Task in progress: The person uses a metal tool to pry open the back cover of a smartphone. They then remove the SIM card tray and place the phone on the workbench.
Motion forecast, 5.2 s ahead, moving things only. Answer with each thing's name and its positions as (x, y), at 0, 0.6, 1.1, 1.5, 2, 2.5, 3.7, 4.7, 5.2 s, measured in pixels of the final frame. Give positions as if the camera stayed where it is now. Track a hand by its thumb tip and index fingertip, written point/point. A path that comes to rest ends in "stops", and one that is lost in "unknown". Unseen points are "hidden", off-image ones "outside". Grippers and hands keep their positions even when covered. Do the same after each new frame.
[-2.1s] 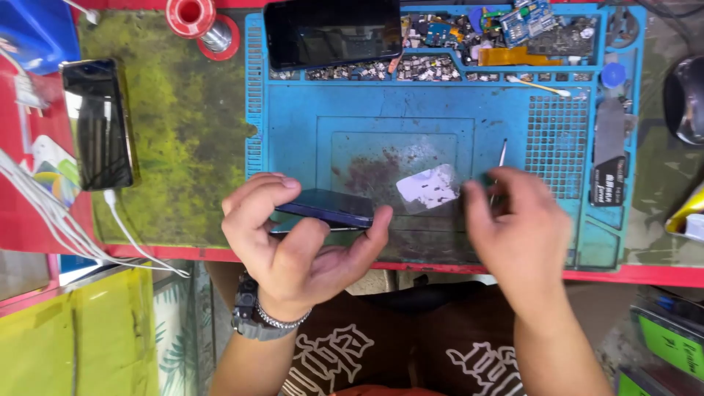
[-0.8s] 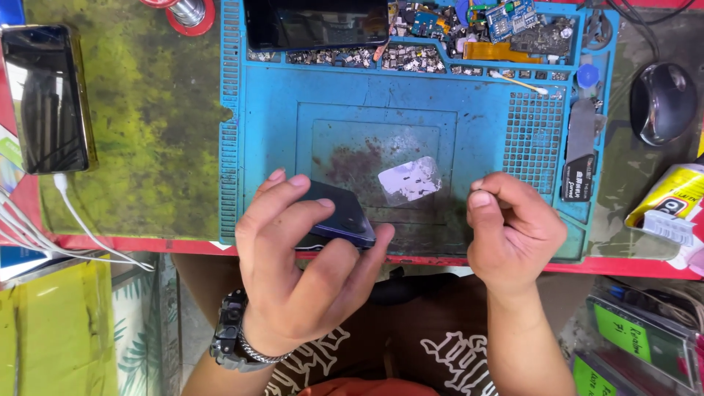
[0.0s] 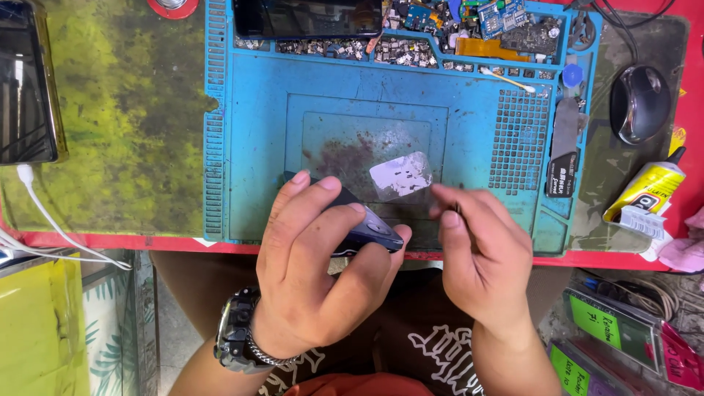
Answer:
dark blue smartphone with loose back cover: (347, 218) (341, 224) (347, 225) (348, 226) (347, 220) (341, 221) (322, 196) (282, 213) (272, 213)
metal tweezers: (460, 215) (440, 277) (438, 275) (439, 275) (439, 270) (429, 278) hidden (449, 175) (449, 175)
worn translucent white plastic pry card: (400, 176) (400, 176) (400, 176) (400, 176) (400, 176) (400, 176) (398, 179) (394, 262) (391, 263)
left hand: (409, 232)/(377, 250) (407, 235)/(384, 253) (409, 238)/(388, 258) (411, 239)/(394, 258) (398, 255)/(382, 260) (396, 261)/(381, 262) (371, 216)/(331, 206) (299, 239)/(294, 237) (293, 240)/(288, 237)
right hand: (450, 213)/(437, 188) (433, 276)/(434, 266) (438, 274)/(439, 267) (448, 280)/(442, 265) (441, 283)/(425, 242) (432, 289)/(414, 239) (397, 200)/(398, 169) (355, 236)/(363, 231) (348, 228)/(354, 232)

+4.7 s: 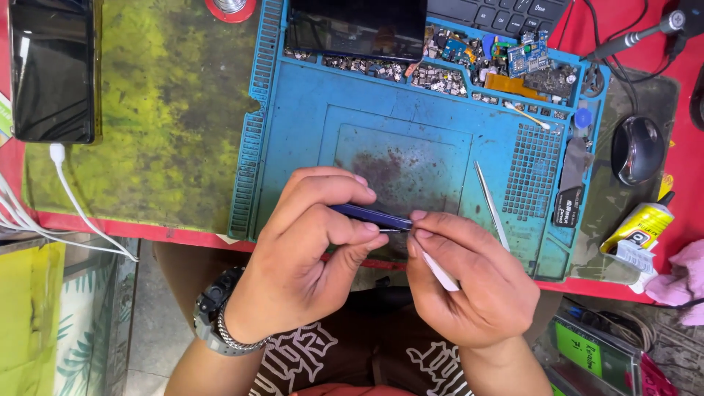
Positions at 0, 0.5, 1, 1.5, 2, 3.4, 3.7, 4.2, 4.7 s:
dark blue smartphone with loose back cover: (357, 215) (350, 213) (340, 214) (332, 215) (343, 212) (348, 210) (365, 213) (386, 202) (373, 218)
worn translucent white plastic pry card: (439, 271) (414, 270) (382, 271) (376, 265) (392, 251) (385, 250) (401, 247) (440, 232) (436, 245)
left hand: (374, 240)/(366, 238) (370, 240)/(363, 237) (352, 233)/(349, 246) (348, 232)/(334, 248) (346, 227)/(350, 242) (357, 229)/(359, 241) (360, 229)/(372, 243) (390, 222)/(394, 229) (403, 239)/(417, 248)
right hand: (412, 242)/(421, 238) (409, 234)/(415, 238) (408, 229)/(406, 240) (414, 230)/(411, 235) (426, 241)/(439, 250) (422, 239)/(424, 247) (447, 245)/(458, 267) (461, 236)/(461, 217) (442, 229)/(423, 228)

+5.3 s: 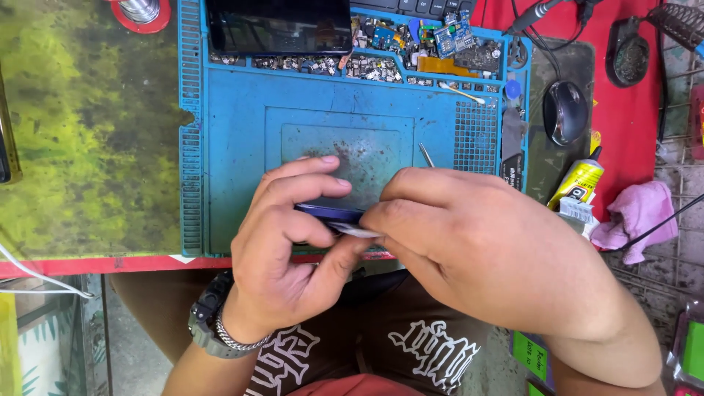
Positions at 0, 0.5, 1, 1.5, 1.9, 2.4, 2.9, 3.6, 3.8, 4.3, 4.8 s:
dark blue smartphone with loose back cover: (324, 212) (316, 211) (312, 207) (308, 207) (309, 209) (316, 213) (318, 213) (314, 213) (313, 212) stops
metal tweezers: (428, 157) (428, 157) (437, 174) (399, 249) (391, 253) (396, 262) (400, 260) (391, 257) (391, 256) (385, 251) (415, 249)
worn translucent white plastic pry card: (356, 230) (329, 221) (316, 228) (318, 238) (323, 242) (341, 250) (347, 252) (338, 255) (336, 254) (339, 256) (334, 240)
left hand: (362, 244)/(326, 241) (314, 227)/(320, 209) (304, 227)/(315, 219) (306, 234)/(323, 228) (310, 237)/(327, 231) (324, 242)/(340, 238) (331, 243)/(347, 239) (321, 245)/(338, 243) (318, 245)/(337, 241) (326, 246)/(339, 243) (316, 238)/(335, 232)
right hand: (382, 236)/(376, 235) (450, 183)/(464, 161) (440, 182)/(441, 180) (407, 255)/(408, 246) (397, 258)/(398, 251) (407, 278)/(418, 283) (410, 275)/(423, 284) (402, 270)/(409, 273) (401, 266)/(408, 271) (390, 262)/(393, 262) (421, 259)/(411, 242)

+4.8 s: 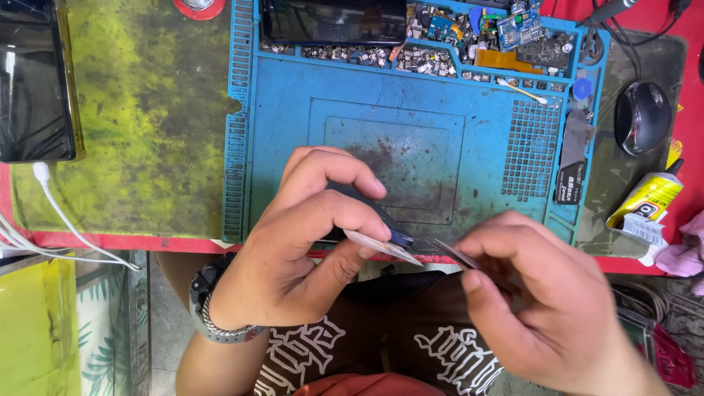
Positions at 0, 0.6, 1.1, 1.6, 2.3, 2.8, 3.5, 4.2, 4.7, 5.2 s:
dark blue smartphone with loose back cover: (357, 215) (354, 218) (361, 206) (422, 186) (437, 183) (441, 179) (440, 173) (438, 166) (440, 157) (440, 157)
metal tweezers: (464, 260) (462, 143) (477, 153) (477, 153) (477, 153) (477, 153) (477, 153) (477, 153) (522, 211) (526, 214)
worn translucent white plastic pry card: (383, 246) (372, 247) (419, 205) (489, 207) (490, 218) (458, 203) (440, 202) (481, 176) (485, 156) (496, 162)
left hand: (365, 243)/(383, 237) (358, 247)/(371, 236) (437, 263)/(389, 223) (455, 212)/(459, 203) (462, 210)/(457, 208) (461, 204)/(457, 204) (474, 219)/(466, 219) (493, 211)/(465, 183) (494, 193)/(465, 164) (493, 191)/(472, 171)
right hand: (471, 271)/(460, 252) (452, 182)/(464, 149) (434, 218)/(445, 218) (491, 229)/(527, 243) (488, 240)/(525, 246) (496, 235)/(523, 254) (511, 196)/(516, 204) (480, 179)/(495, 150) (530, 227)/(537, 207) (561, 231)/(542, 223)

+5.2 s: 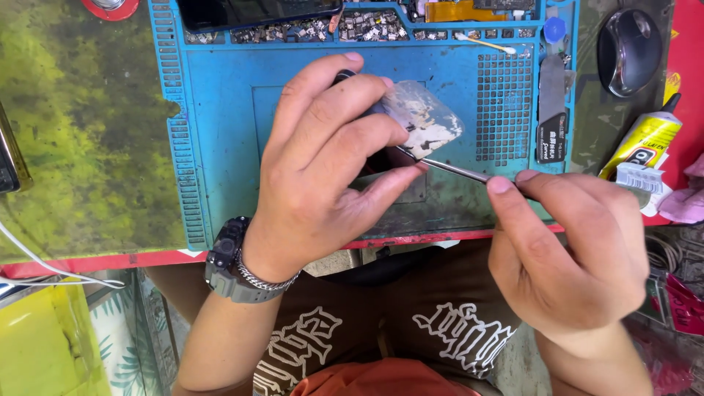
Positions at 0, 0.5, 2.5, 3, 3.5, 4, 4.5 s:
dark blue smartphone with loose back cover: (357, 123) (352, 134) (371, 145) (377, 147) (366, 141) (315, 130) (291, 139)
metal tweezers: (468, 174) (474, 182) hidden hidden (462, 184) (429, 149) (370, 152)
worn translucent white plastic pry card: (421, 119) (433, 129) (455, 156) (459, 163) (450, 158) (361, 108) (297, 111)
left hand: (425, 153)/(396, 134) (424, 151)/(405, 145) (446, 170)/(437, 165) (438, 168)/(435, 175) (439, 177)/(422, 163) (393, 144)/(357, 135) (360, 156)/(309, 136)
right hand: (516, 188)/(493, 182) (521, 210)/(507, 188) unknown

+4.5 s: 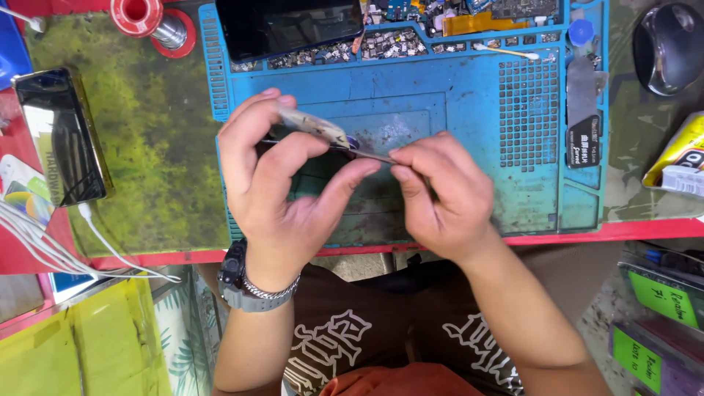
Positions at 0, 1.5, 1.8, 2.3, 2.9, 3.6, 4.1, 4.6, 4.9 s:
dark blue smartphone with loose back cover: (308, 148) (274, 202) (276, 201) (278, 201) (282, 201) (272, 215) stops
metal tweezers: (383, 158) (341, 216) (340, 214) (343, 216) (331, 220) (302, 230) (297, 228) (298, 232) (302, 234)
worn translucent white plastic pry card: (313, 124) (274, 218) (275, 218) (276, 218) (270, 221) (253, 254) stops
left hand: (370, 162)/(324, 145) (307, 215)/(294, 216) (307, 216)/(295, 219) (308, 218)/(294, 221) (301, 216)/(285, 221) (283, 249)/(270, 245) (276, 251)/(263, 245) stops
right hand: (399, 170)/(396, 155) (350, 231)/(351, 216) (352, 229)/(345, 213) (339, 235)/(353, 216) (324, 235)/(337, 209) (310, 249)/(315, 222) (309, 243)/(302, 223) (306, 249)/(306, 228) (309, 255)/(313, 220)

